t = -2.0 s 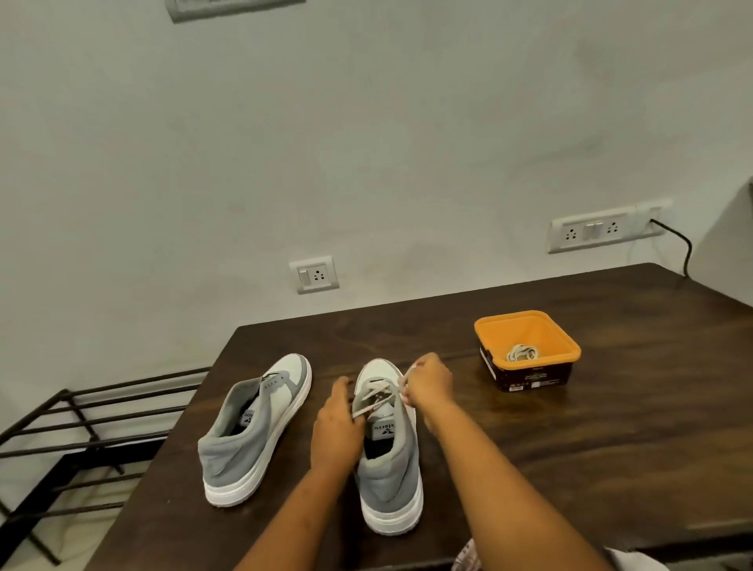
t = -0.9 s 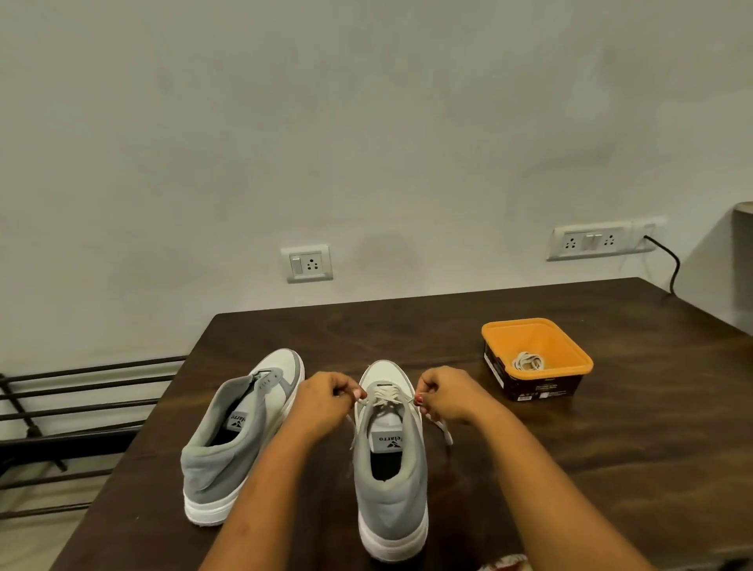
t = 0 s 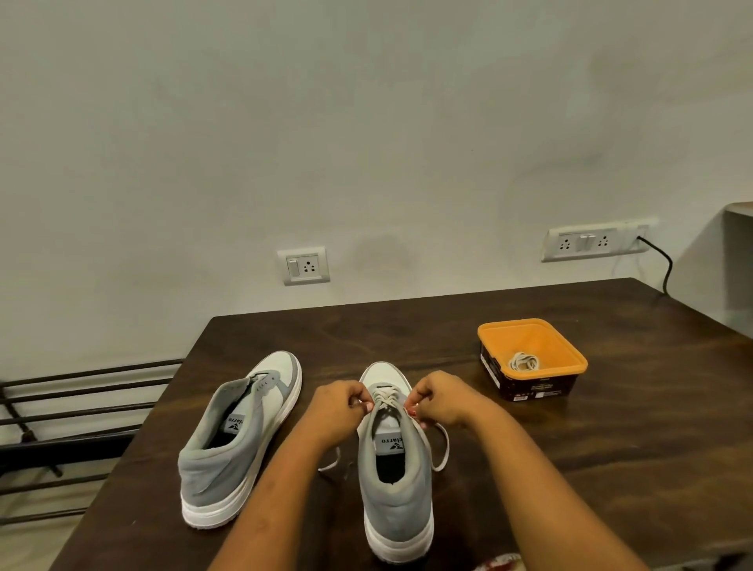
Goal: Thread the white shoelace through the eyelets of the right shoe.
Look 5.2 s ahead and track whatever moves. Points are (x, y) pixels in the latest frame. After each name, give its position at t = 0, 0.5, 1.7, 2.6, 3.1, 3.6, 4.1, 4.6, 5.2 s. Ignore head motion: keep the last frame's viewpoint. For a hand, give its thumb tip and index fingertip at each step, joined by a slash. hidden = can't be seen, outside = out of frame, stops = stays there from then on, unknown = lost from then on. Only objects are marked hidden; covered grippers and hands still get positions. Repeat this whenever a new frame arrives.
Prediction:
white shoelace: (388, 401) (388, 400) (397, 400) (390, 383) (391, 378) (384, 383) (392, 384) (395, 405) (393, 405)
left hand: (364, 406)/(375, 411) (378, 410)/(378, 411) (368, 420)/(386, 416) (382, 346)/(406, 348) (369, 347)/(389, 349) (373, 335)/(390, 322) (360, 343)/(382, 342) (355, 397)/(342, 382) (359, 403)/(367, 408)
right hand: (410, 408)/(404, 415) (424, 405)/(417, 415) (420, 386)/(417, 395) (394, 401)/(389, 384) (395, 351)/(377, 363) (381, 393)/(374, 389) (422, 377)/(409, 374) (461, 405)/(438, 393) (410, 404)/(411, 413)

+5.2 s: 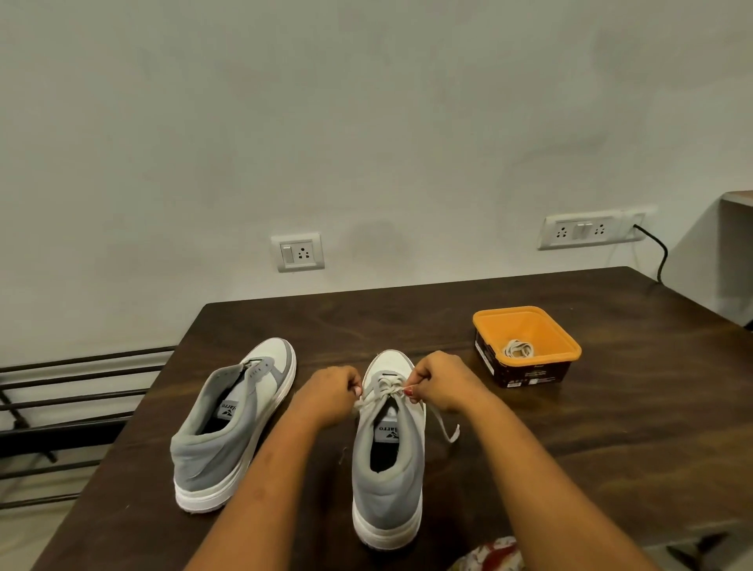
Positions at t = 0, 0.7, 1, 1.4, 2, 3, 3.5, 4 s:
white shoelace: (387, 391) (389, 387) (391, 385) (390, 385) (393, 385) (391, 386) (390, 372) (392, 374)
left hand: (353, 389)/(361, 394) (359, 384)/(363, 393) (387, 389)/(382, 385) (377, 400)/(367, 375) (390, 388)/(375, 394) (371, 383)/(380, 392) (384, 353)/(403, 362) (392, 365)/(384, 357)
right hand: (405, 390)/(405, 399) (406, 390)/(407, 399) (398, 399)/(404, 398) (396, 401)/(403, 386) (392, 408)/(411, 397) (404, 382)/(400, 390) (401, 360)/(396, 357) (398, 375)/(382, 379)

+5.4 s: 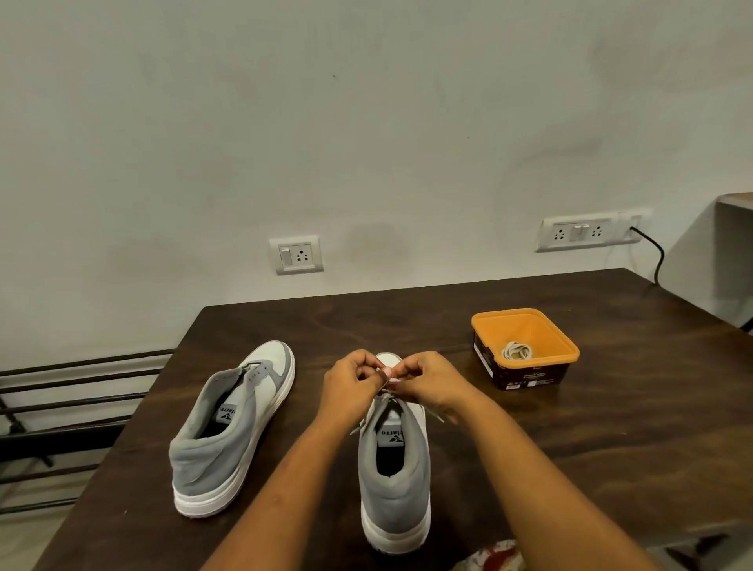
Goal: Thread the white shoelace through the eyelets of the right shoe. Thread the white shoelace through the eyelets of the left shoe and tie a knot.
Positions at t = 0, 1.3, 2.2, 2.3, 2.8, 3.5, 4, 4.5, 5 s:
grey and white sneaker: (393, 454) (393, 454) (393, 454) (393, 454) (393, 454) (391, 449) (406, 390) stops
white shoelace: (387, 386) (390, 389) (388, 390) (389, 391) (388, 391) (415, 345) stops
white shoelace: (516, 351) (516, 351) (516, 351) (516, 351) (516, 351) (516, 351) (516, 351) (490, 336) (461, 319)
left hand: (386, 370)/(385, 371) (366, 386)/(368, 390) (367, 392)/(369, 386) (370, 396)/(373, 394) (363, 375)/(359, 383) (373, 435)/(361, 438) (391, 372)/(379, 381) (469, 342)/(464, 322) (488, 349)/(483, 332)
right hand: (390, 388)/(382, 383) (419, 374)/(416, 382) (404, 385)/(406, 391) (401, 386)/(399, 393) (418, 396)/(414, 404) (398, 443)/(413, 436) (422, 375)/(431, 375) (498, 343)/(499, 333) (506, 353)/(508, 350)

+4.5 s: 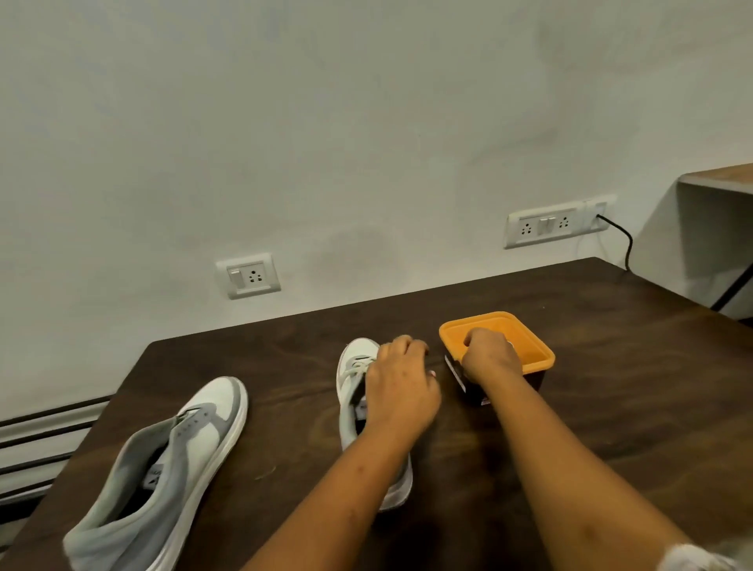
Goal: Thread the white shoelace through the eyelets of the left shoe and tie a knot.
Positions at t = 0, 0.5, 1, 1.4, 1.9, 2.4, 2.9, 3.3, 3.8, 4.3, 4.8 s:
grey and white sneaker: (359, 418) (359, 418) (359, 418) (359, 418) (366, 427) (380, 434) (392, 451) stops
grey and white sneaker: (161, 480) (161, 480) (161, 480) (169, 480) (229, 521) (253, 520) (260, 526) stops
white shoelace: (452, 355) (416, 341) (373, 324) (242, 442) (260, 437) (276, 433) (291, 429) (272, 419) (270, 416) (245, 420) (228, 433)
left hand: (432, 362)/(426, 340) (457, 364)/(451, 345) (297, 379)/(283, 357) (168, 469)/(161, 465) (245, 488)/(253, 463) (288, 488)/(286, 451) (286, 425)/(284, 381) (282, 417)/(286, 405) (283, 409)/(287, 382) (241, 405)/(251, 393) (186, 410)/(181, 399)
right hand: (468, 355)/(469, 344) (480, 363)/(482, 360) (386, 324)/(373, 316) (270, 414)/(269, 413) (343, 422)/(338, 416) (369, 421)/(365, 416) (332, 415)/(294, 425) (304, 395)/(281, 401) (302, 408)/(278, 403) (293, 423)/(277, 412) (287, 409)/(281, 409)

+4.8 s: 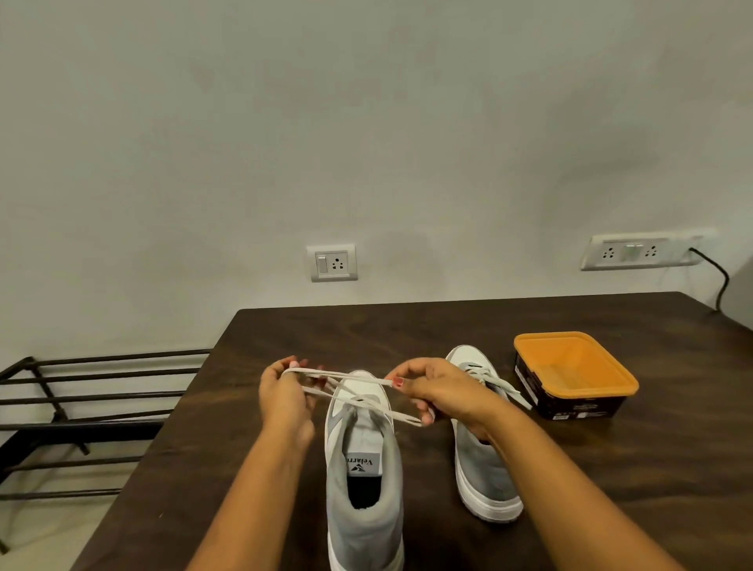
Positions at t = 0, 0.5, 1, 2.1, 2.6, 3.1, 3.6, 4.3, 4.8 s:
white shoelace: (353, 394) (351, 409) (384, 396) (446, 462) (431, 477) (429, 478) (425, 473) stops
left hand: (298, 371)/(298, 360) (263, 351)/(297, 354) (350, 358)/(369, 355) (465, 450)/(467, 441) (396, 390)/(396, 386) (376, 380)/(386, 366) (384, 408)/(363, 430) (365, 419)/(376, 419) (377, 404)/(373, 417)
right hand: (391, 385)/(383, 384) (442, 399)/(429, 395) (395, 375)/(387, 388) (407, 378)/(411, 370) (408, 374)/(396, 364) (375, 383)/(366, 372) (400, 390)/(387, 387) (388, 398)/(384, 404) (384, 408)/(372, 404)

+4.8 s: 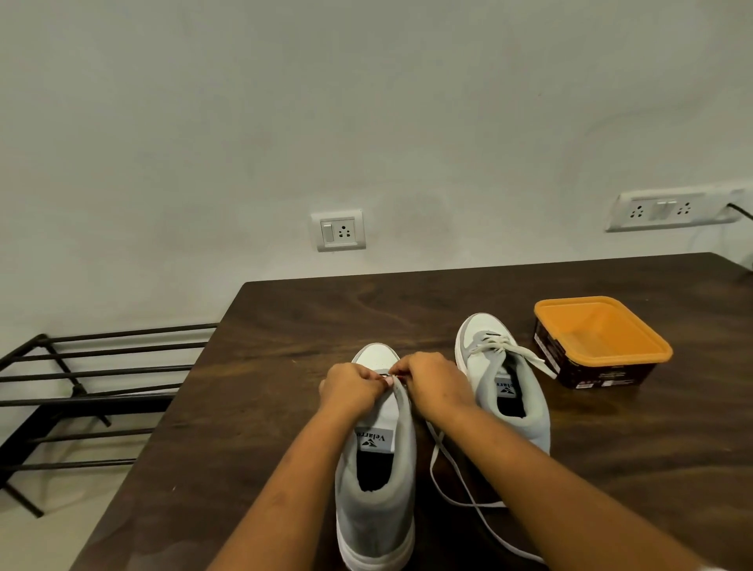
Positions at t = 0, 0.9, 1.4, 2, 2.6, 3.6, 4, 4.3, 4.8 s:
white shoelace: (439, 447) (438, 443) (437, 438) (439, 438) (441, 434) (430, 426) (367, 368) (375, 370) (395, 376)
left hand: (390, 375)/(386, 388) (366, 374)/(378, 377) (370, 350)/(374, 345) (350, 341)/(366, 339) (378, 372)/(373, 373) (379, 360)/(378, 374) (307, 326)/(313, 323) (306, 320)/(317, 319) (378, 318)/(387, 320)
right hand: (398, 379)/(385, 375) (397, 379)/(383, 374) (396, 381)/(379, 378) (405, 380)/(381, 375) (399, 385)/(378, 376) (401, 385)/(382, 378) (405, 391)/(382, 364) (426, 322)/(414, 324) (370, 354)/(357, 330)

